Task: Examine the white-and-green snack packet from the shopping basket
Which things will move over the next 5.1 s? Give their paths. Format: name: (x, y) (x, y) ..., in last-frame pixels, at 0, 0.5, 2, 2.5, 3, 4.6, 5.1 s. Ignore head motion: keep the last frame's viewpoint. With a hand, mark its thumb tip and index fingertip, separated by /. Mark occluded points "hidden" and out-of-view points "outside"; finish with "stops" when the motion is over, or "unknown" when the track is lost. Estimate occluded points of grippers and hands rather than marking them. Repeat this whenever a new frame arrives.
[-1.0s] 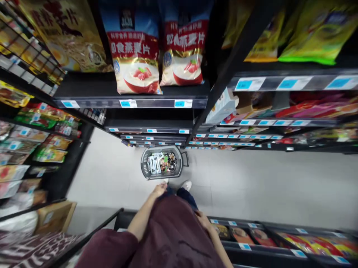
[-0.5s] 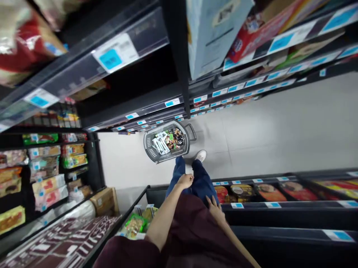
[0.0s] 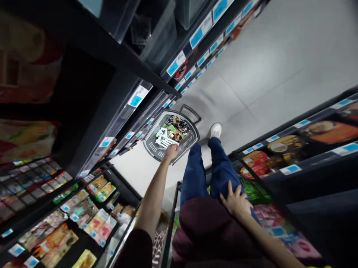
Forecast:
left hand: (177, 148)/(179, 147) (165, 132)/(164, 133) unknown
right hand: (222, 192)/(230, 181) (216, 176)/(226, 168) unknown

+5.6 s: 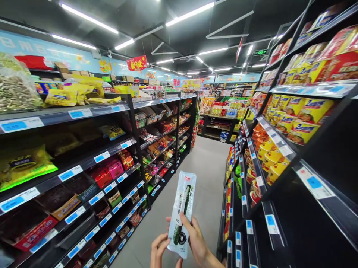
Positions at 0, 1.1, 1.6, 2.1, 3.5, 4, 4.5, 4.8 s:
white-and-green snack packet: (182, 214) (169, 222) (166, 227) (166, 226) (166, 224) (169, 233) (168, 238) (168, 237)
left hand: (178, 251)/(169, 241) (161, 254)/(167, 259) (164, 263)/(167, 267) (164, 262)/(168, 266) (163, 261)/(167, 264) (163, 259)/(176, 259) (159, 260)/(160, 264) (158, 259)/(159, 263)
right hand: (181, 213)/(176, 215) (168, 231)/(165, 227) (168, 234)/(166, 240) (169, 232)/(166, 237) (170, 232)/(163, 228) (168, 234)/(170, 234) (169, 230)/(173, 237) (170, 230)/(173, 237)

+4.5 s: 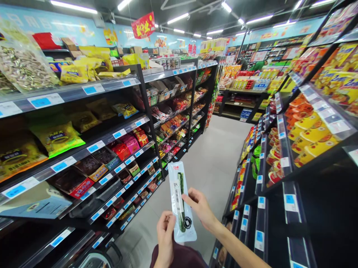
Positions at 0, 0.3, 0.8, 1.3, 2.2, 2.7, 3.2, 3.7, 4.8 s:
white-and-green snack packet: (182, 202) (182, 201) (182, 198) (187, 192) (180, 195) (183, 194) (183, 194) (182, 195) (179, 209)
left hand: (174, 216)/(175, 219) (173, 215)/(174, 218) (175, 212)/(177, 212) (188, 227)/(188, 214) (176, 220)/(179, 216) (170, 215)/(178, 214) (169, 216)/(179, 214) (168, 217)/(179, 221) (174, 219)/(178, 220)
right hand: (183, 196)/(186, 201) (184, 196)/(187, 202) (184, 197)/(188, 200) (189, 188)/(191, 194) (184, 195)/(183, 194) (187, 192)/(185, 191) (187, 192)/(184, 192) (188, 193)/(183, 190) (179, 210)/(180, 207)

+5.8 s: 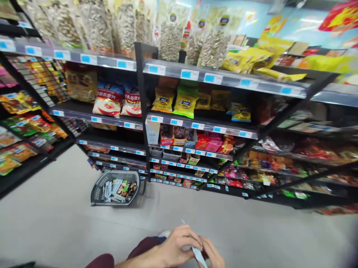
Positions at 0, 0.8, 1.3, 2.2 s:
white-and-green snack packet: (196, 251) (177, 163) (160, 128) hidden
left hand: (198, 251)/(207, 253) (163, 164)/(166, 158) (148, 145)/(151, 143) (151, 158)/(155, 157)
right hand: (197, 252)/(194, 239) (177, 166)/(177, 162) (159, 130)/(159, 126) (150, 168)/(153, 169)

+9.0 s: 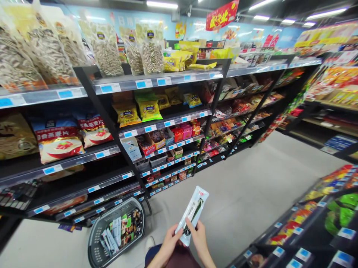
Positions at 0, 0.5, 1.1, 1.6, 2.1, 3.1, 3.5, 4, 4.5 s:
left hand: (183, 228)/(186, 232) (183, 228)/(184, 231) (186, 233)/(185, 236) (185, 232)/(182, 233) (190, 243)/(188, 236) (184, 230)/(186, 231) stops
right hand: (187, 219)/(186, 220) (187, 219)/(187, 222) (188, 221)/(189, 222) (200, 215)/(187, 215) (187, 220)/(190, 215) (192, 217)/(190, 218) stops

